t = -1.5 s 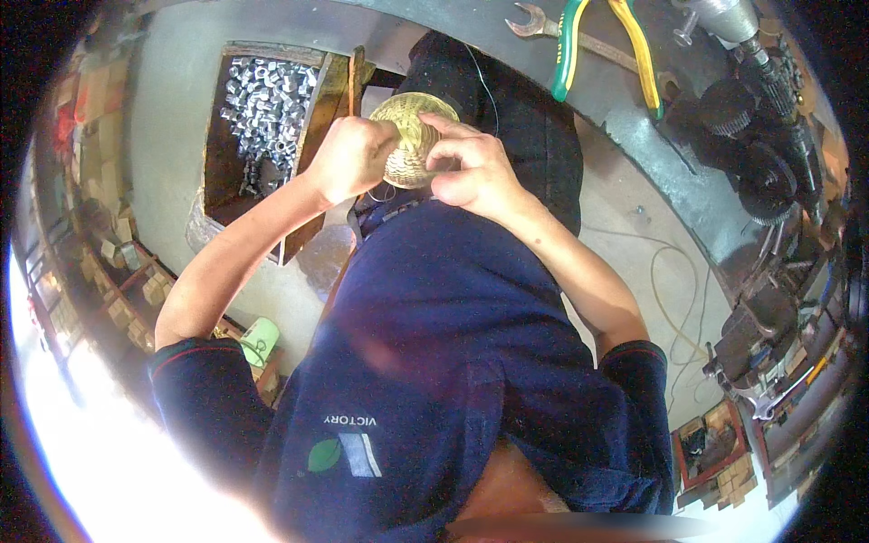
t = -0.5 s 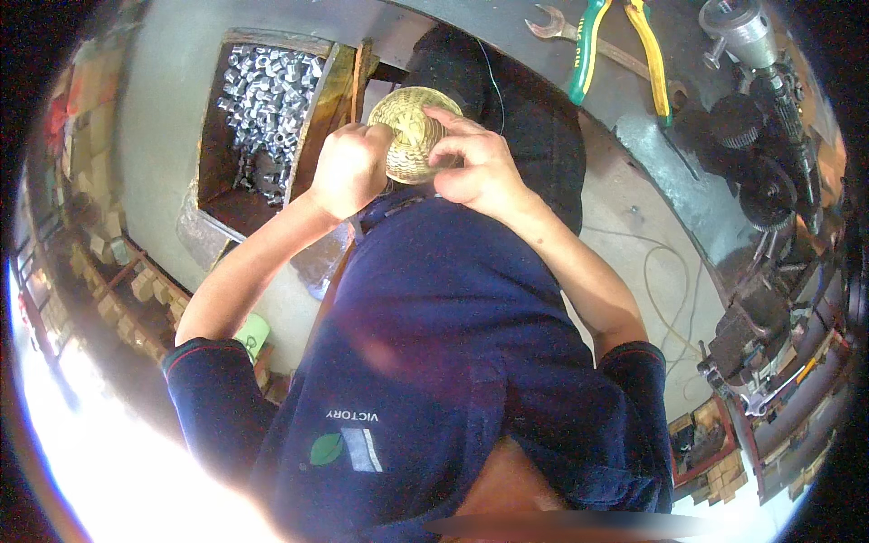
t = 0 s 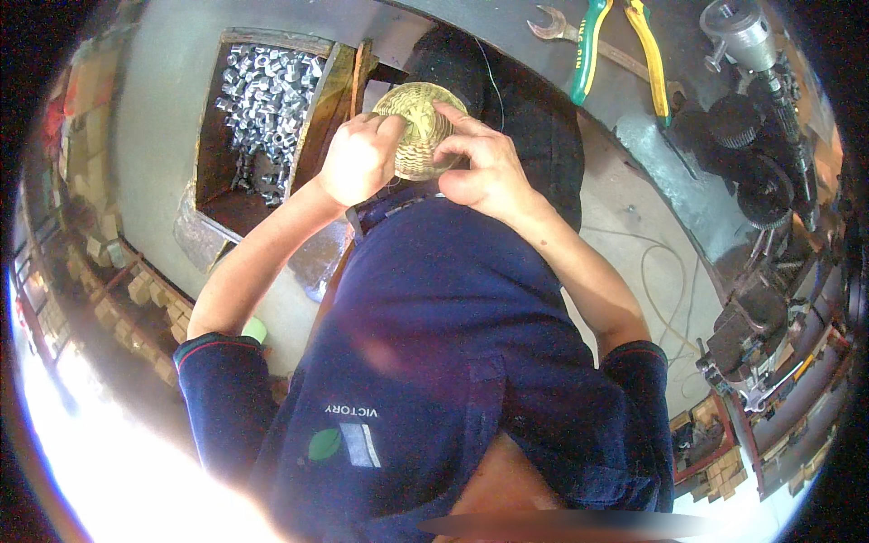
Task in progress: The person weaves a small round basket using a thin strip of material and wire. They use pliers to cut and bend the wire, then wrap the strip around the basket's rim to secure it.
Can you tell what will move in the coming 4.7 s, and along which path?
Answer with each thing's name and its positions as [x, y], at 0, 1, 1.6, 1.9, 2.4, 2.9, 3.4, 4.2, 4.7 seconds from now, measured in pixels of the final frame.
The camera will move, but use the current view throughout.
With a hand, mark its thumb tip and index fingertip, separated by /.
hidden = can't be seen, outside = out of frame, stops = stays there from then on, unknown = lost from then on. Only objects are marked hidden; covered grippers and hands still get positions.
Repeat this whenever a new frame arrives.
woven bamboo basket ladle: [418, 129] [421, 131] [420, 132] [423, 138] [421, 143] [418, 141] [417, 139] [423, 144] [423, 151]
green and yellow pliers: [615, 24] [647, 22] [478, 125] [481, 159] [486, 176] [488, 183] [499, 181] [656, 222] [697, 252]
thin metal wire: [391, 187] hidden [377, 149] [375, 159] [376, 173] [359, 182] [364, 184] [525, 156] [526, 169]
left hand: [389, 140]/[396, 131] [415, 103]/[406, 63] [436, 109]/[424, 74] [435, 114]/[428, 84] [437, 131]/[434, 89] [434, 135]/[441, 94] [433, 136]/[444, 93] [442, 144]/[453, 108] [441, 151]/[452, 118]
right hand: [448, 177]/[442, 158] [620, 54]/[623, 49] [584, 175]/[495, 175] [543, 170]/[495, 192] [527, 173]/[506, 207] [513, 209]/[494, 217] [539, 204]/[519, 217] [664, 259]/[643, 253] [709, 295]/[684, 288]

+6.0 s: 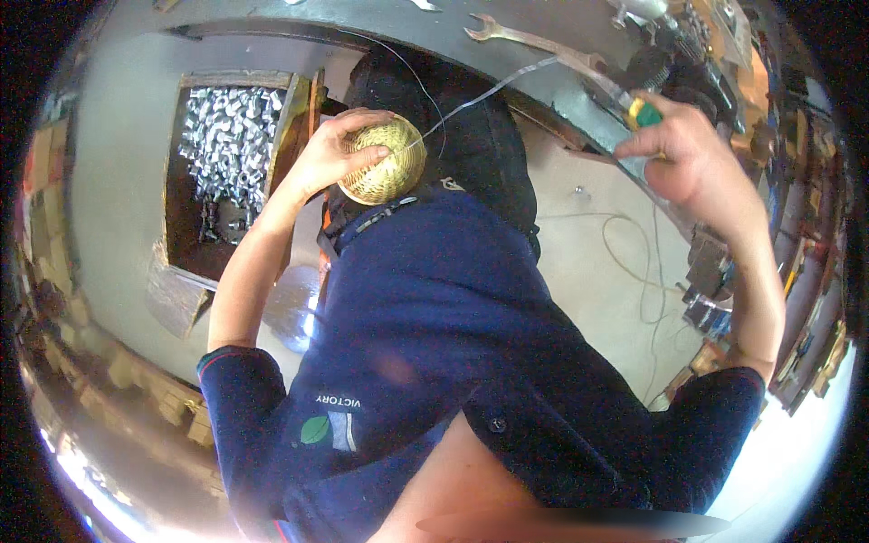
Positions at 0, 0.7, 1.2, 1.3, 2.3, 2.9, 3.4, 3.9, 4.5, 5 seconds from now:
green and yellow pliers: [635, 109] [625, 68] hidden hidden [494, 74] outside [516, 26] stops
thin metal wire: [482, 96] [481, 78] [434, 59] [403, 63] [333, 73] [309, 94] [325, 108] [304, 105] [372, 213] [322, 211]
left hand: [388, 152]/[391, 121] [388, 153]/[393, 124] [390, 151]/[400, 124] [382, 157]/[393, 128] [382, 121]/[386, 120] [374, 127]/[389, 117] [385, 129]/[394, 117] [294, 95]/[318, 82] [366, 186]/[383, 196] [306, 157]/[335, 154]
right hand: [652, 161]/[629, 149] [655, 143]/[659, 134] [593, 65]/[599, 56] [534, 37]/[543, 31] [478, 59]/[463, 70] [510, 34]/[510, 12] [361, 103]/[345, 101] [373, 114]/[358, 117] [383, 113]/[364, 114] [385, 111]/[364, 111]

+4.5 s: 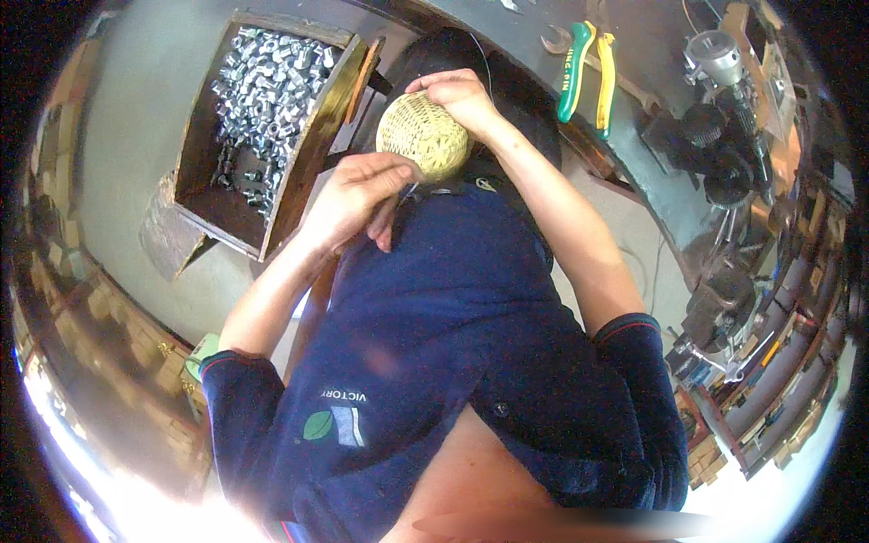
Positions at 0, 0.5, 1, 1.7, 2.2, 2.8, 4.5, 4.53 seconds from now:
thin metal wire: [406, 194] [358, 181] [410, 190] [426, 175] [425, 163] [435, 180] [402, 200] [402, 199]
left hand: [407, 166]/[420, 179] [355, 122]/[383, 126] [392, 176]/[413, 184] [422, 164]/[427, 182] [421, 159]/[421, 174] [434, 166]/[434, 174] [390, 175]/[385, 169] [391, 173]/[386, 167]

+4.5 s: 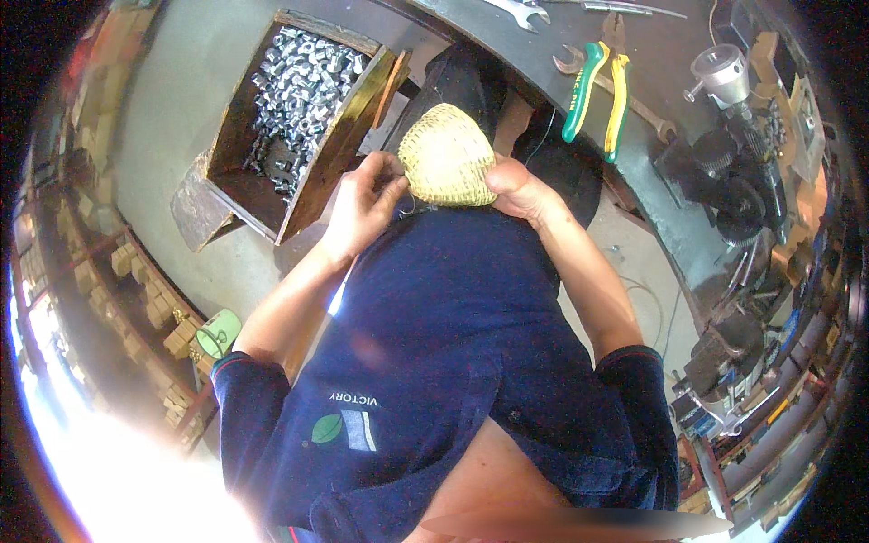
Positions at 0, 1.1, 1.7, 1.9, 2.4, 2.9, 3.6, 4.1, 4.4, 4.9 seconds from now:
woven bamboo basket ladle: [447, 156] [459, 148] [478, 153] [481, 154] [480, 157] [432, 149] [423, 132] [387, 87] [408, 79] [393, 69]
thin metal wire: [411, 205] [407, 187] [437, 198] [444, 198] [438, 198] hidden hidden hidden hidden [455, 134]
left hand: [404, 179]/[400, 173] [392, 165]/[394, 152] [436, 172]/[429, 168] [441, 173]/[436, 168] [436, 175]/[428, 175] [408, 160]/[380, 112] [426, 165]/[396, 105] [397, 156]/[321, 99] [404, 138]/[373, 57] [388, 118]/[356, 39]
right hand: [488, 175]/[436, 150] [506, 167]/[452, 139] [524, 172]/[477, 137] [525, 176]/[473, 139] [524, 176]/[471, 148] [460, 178]/[423, 142] [412, 175]/[393, 147] [387, 135]/[358, 103] [396, 139]/[369, 91] [491, 161]/[492, 104]

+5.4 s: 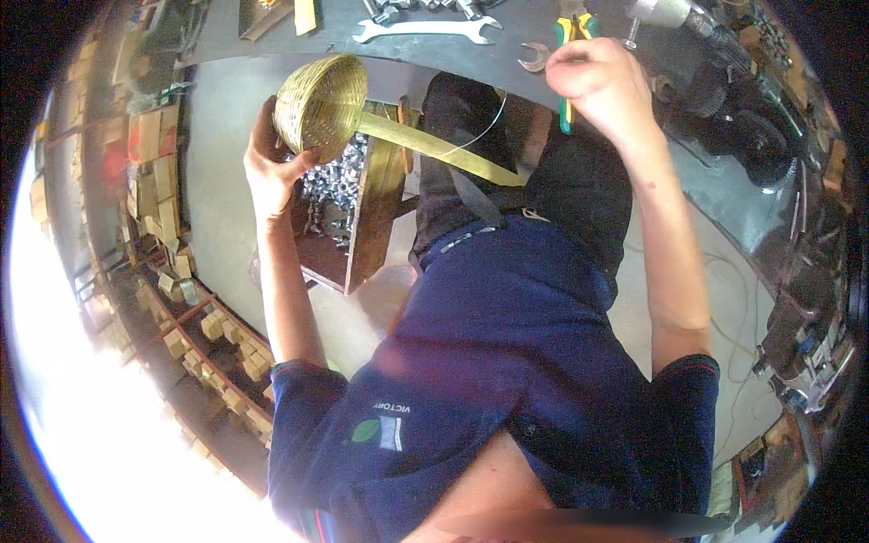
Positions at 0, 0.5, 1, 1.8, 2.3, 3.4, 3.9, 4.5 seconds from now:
woven bamboo basket ladle: [322, 109] [315, 103] [308, 110] [270, 80] [285, 92] [272, 91] [279, 88] [331, 72]
green and yellow pliers: [576, 38] [484, 141] [345, 162] [308, 136] [289, 156] [289, 133] [317, 115] [380, 145]
thin metal wire: [478, 136] [441, 156] [491, 123] [439, 147] [405, 165] [394, 170] hidden hidden
left hand: [322, 146]/[280, 100] [311, 140]/[273, 96] [299, 151]/[275, 105] [247, 118]/[241, 75] [255, 139]/[247, 90] [251, 144]/[237, 87] [260, 137]/[246, 83] [301, 108]/[289, 75]
right hand: [554, 76]/[554, 65] [523, 212]/[479, 199] [353, 168]/[331, 195] [325, 136]/[310, 161] [292, 145]/[286, 170] [302, 122]/[296, 154] [337, 114]/[330, 137] [403, 172]/[401, 182]

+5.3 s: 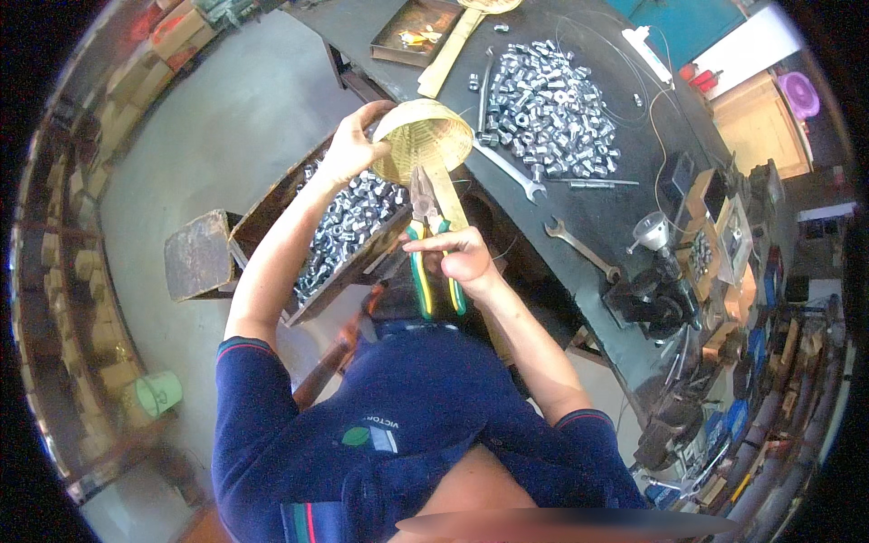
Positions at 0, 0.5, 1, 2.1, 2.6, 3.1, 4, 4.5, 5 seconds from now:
woven bamboo basket ladle: [422, 141] [421, 138] [424, 136] [430, 136] [432, 135] [443, 134] [419, 144] [425, 153] [434, 153]
green and yellow pliers: [429, 231] [433, 211] [432, 203] [438, 196] [430, 210] [434, 213] [473, 257] [462, 282] [476, 294]
thin metal wire: [497, 255] hidden hidden hidden hidden hidden [444, 239] [426, 216] [446, 220]
left hand: [387, 144]/[393, 105] [387, 140]/[392, 100] [390, 141]/[394, 99] [393, 140]/[399, 97] [396, 141]/[402, 96] [402, 136]/[407, 99] [381, 155]/[387, 114] [390, 170]/[398, 114] [395, 168]/[405, 116]
right hand: [438, 264]/[409, 247] [438, 224]/[410, 214] [458, 220]/[416, 216] [448, 235]/[432, 245] [469, 239]/[442, 252] [426, 246]/[428, 251] [473, 287]/[471, 292] [466, 320]/[463, 314] [481, 330]/[480, 325]

